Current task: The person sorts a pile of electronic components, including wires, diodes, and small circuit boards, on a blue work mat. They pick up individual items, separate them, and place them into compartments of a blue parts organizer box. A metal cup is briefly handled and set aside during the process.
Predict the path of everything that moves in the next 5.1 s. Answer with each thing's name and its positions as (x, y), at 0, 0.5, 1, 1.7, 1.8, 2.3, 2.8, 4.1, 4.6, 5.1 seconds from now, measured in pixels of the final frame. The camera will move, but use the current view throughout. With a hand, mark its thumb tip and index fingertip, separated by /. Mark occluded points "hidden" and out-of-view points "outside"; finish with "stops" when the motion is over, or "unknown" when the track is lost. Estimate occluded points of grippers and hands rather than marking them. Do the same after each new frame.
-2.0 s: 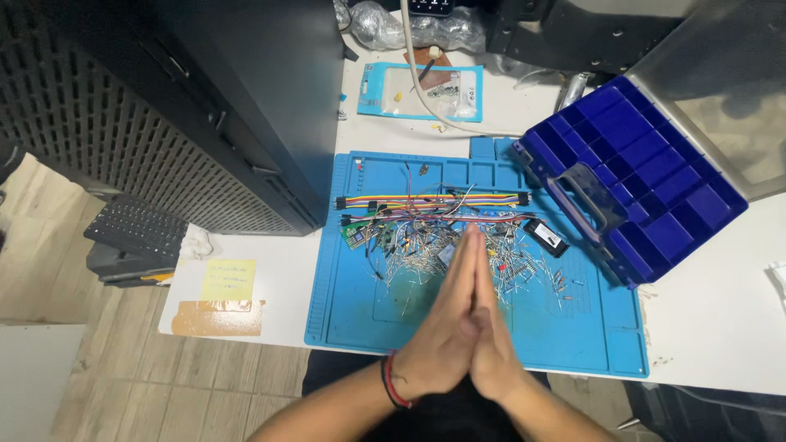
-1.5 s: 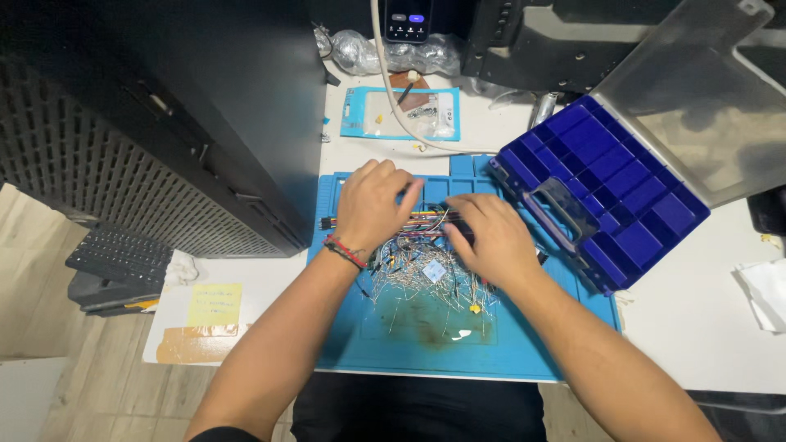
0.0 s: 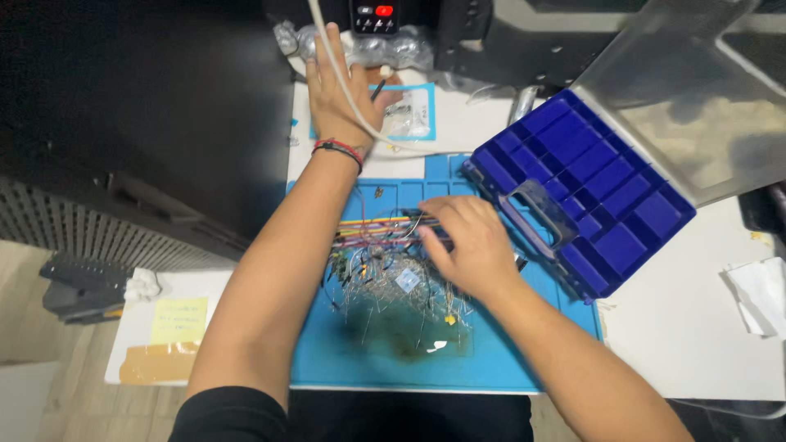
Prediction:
thin black wire: hidden hidden hidden (417, 238) (424, 236) (406, 237) (381, 232) (414, 243) stops
left hand: (394, 92)/(350, 74) (390, 214)/(376, 210) (367, 226)/(338, 234) (379, 236)/(403, 261) (389, 245)/(414, 252) (387, 254)/(407, 248) (378, 215)/(394, 204) (407, 253)/(427, 245) (412, 258)/(422, 243) (406, 245)/(415, 234)
right hand: (422, 229)/(423, 208) (431, 228)/(423, 214) (407, 259)/(414, 252) (445, 226)/(445, 224) (452, 218)/(452, 215) (430, 223)/(427, 220) (404, 267)/(403, 267) (421, 246)/(423, 243) (416, 249)/(414, 245) (422, 241)/(420, 239)

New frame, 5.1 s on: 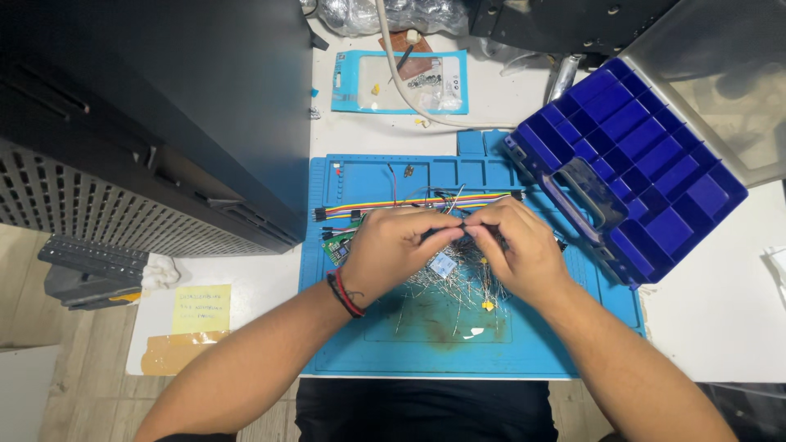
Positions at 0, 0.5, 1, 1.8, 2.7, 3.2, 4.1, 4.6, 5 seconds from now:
thin black wire: (463, 226) (462, 222) (464, 223) (468, 231) (465, 224) hidden hidden hidden (570, 133)
left hand: (455, 229)/(466, 218) (454, 232)/(453, 231) (453, 229)/(453, 228) (458, 235)/(458, 233) (455, 229)/(460, 223) (461, 238)/(456, 216) (451, 230)/(448, 217) (404, 197)/(404, 199) (383, 188)/(387, 172)
right hand: (470, 225)/(468, 223) (478, 217)/(470, 218) (479, 221)/(464, 212) (464, 247)/(480, 234) (472, 223)/(471, 223) (595, 146)/(589, 135) (596, 148)/(571, 139) (607, 141)/(575, 142) (459, 226)/(462, 218)

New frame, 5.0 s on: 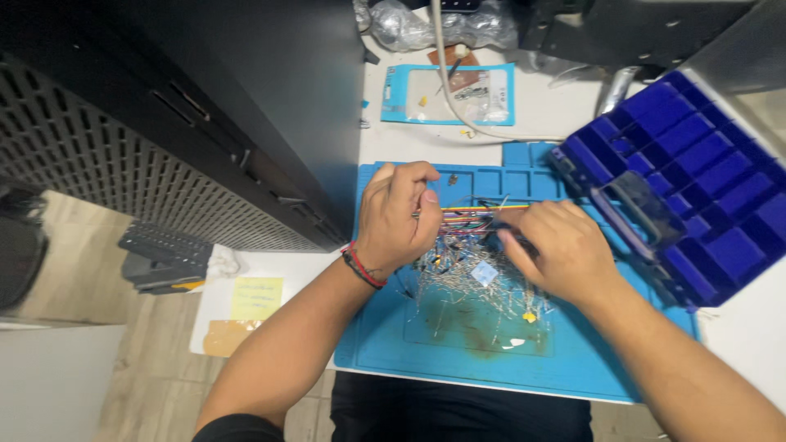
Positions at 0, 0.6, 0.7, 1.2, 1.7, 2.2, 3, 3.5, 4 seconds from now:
small module with gray knob: hidden hidden hidden hidden (496, 238) (497, 230) (512, 218) (611, 116) (613, 125)
left hand: (429, 192)/(434, 177) (395, 263)/(418, 228) (400, 246)/(422, 227) (415, 254)/(429, 227) (480, 240)/(493, 212) (487, 235)/(498, 217) (497, 240)/(508, 223) (459, 214)/(463, 202) (408, 207)/(423, 204)
right hand: (501, 232)/(504, 225) (489, 239)/(483, 230) (488, 241)/(481, 231) (488, 239)/(484, 237) (486, 247)/(486, 226) (497, 236)/(494, 221) (512, 228)/(518, 201) (609, 127)/(628, 102) (560, 189)/(571, 155)

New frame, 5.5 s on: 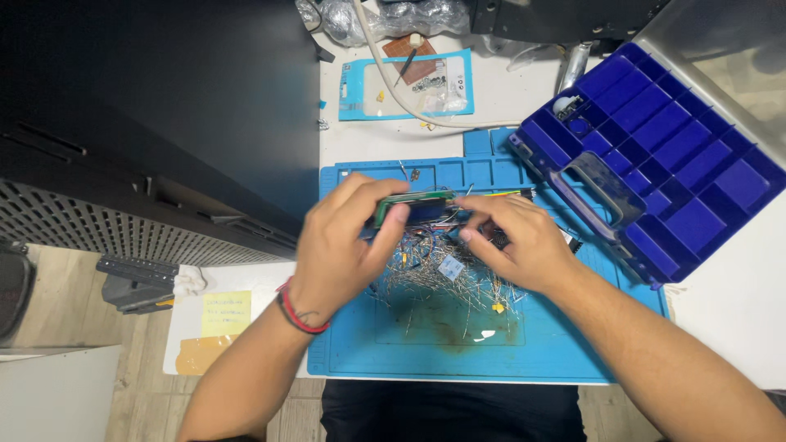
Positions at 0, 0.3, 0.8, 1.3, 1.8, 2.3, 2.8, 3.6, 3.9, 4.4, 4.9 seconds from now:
green LCD circuit board: (413, 207) (463, 217) (466, 223) (463, 230) (460, 225) (460, 217) (464, 227) (462, 226) (458, 227) (457, 228) (574, 140)
left hand: (399, 207)/(409, 187) (447, 227)/(448, 203) (456, 242)/(457, 214) (457, 241)/(451, 224) (442, 225)/(445, 204) (423, 215)/(425, 198) (463, 261)/(440, 220) (452, 243)/(450, 213) (445, 232)/(449, 211) (440, 226)/(448, 217) (442, 242)/(441, 214)
right hand: (465, 227)/(456, 200) (477, 224)/(477, 210) (478, 228)/(482, 198) (472, 230)/(471, 217) (476, 218)/(465, 206) (475, 229)/(473, 207) (484, 219)/(487, 215) (480, 230)/(494, 204) (476, 224)/(486, 207) (475, 229)/(482, 208) (581, 168)/(629, 105)

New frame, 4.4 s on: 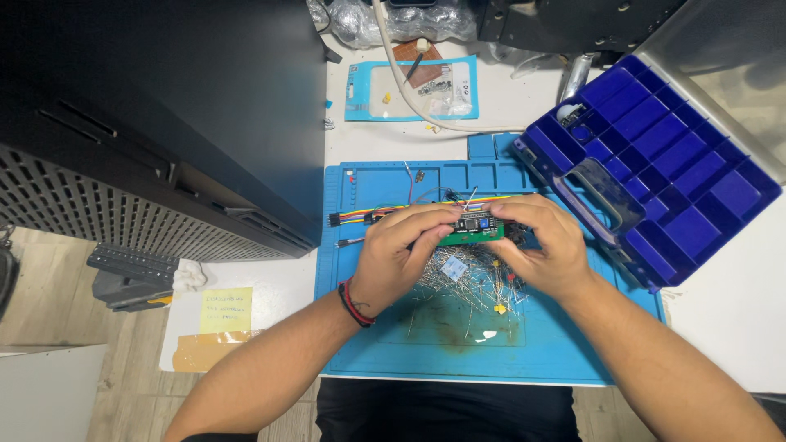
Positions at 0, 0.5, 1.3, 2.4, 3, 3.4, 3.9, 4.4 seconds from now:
green LCD circuit board: (467, 227) (585, 144) (612, 85) stops
left hand: (449, 225)/(458, 216) (452, 240)/(452, 213) (443, 236)/(449, 222) (420, 275)/(418, 252) (408, 244)/(426, 227) (407, 229)/(415, 231) (411, 259)/(419, 256) (451, 256)/(444, 247)
right hand: (483, 229)/(491, 208) (590, 171)/(638, 112) (614, 72)/(628, 74) (473, 250)/(473, 245) (431, 336)/(415, 319) (433, 313)/(445, 300) (437, 279)/(449, 274) (469, 249)/(469, 243)

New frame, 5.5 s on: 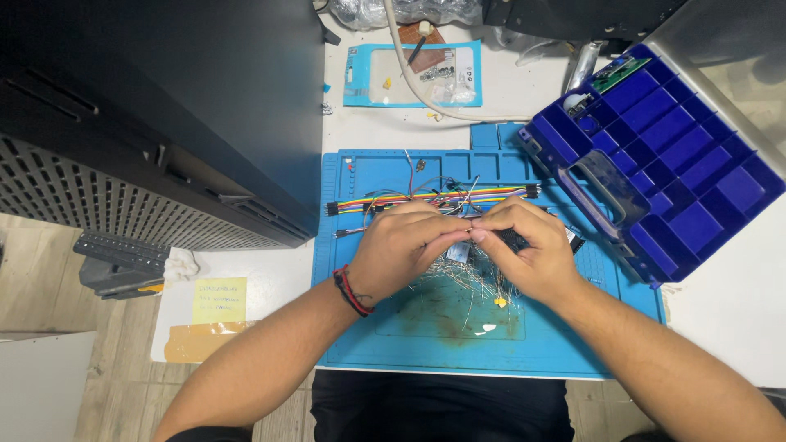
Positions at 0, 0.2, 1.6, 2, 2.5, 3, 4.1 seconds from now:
small diode with wire leads: (472, 228) (472, 221) (469, 225) (469, 225) (471, 223) (496, 215) (704, 130)
left hand: (459, 231)/(470, 223) (456, 229)/(464, 221) (453, 231)/(468, 221) (453, 231)/(470, 222) (457, 229)/(467, 220) (460, 234)/(462, 221) (473, 241)/(471, 228)
right hand: (475, 228)/(475, 228) (475, 232)/(481, 222) (476, 225)/(474, 225) (476, 226)/(474, 226) (476, 222)/(476, 225) (507, 214)/(509, 213) (733, 117)/(723, 124)

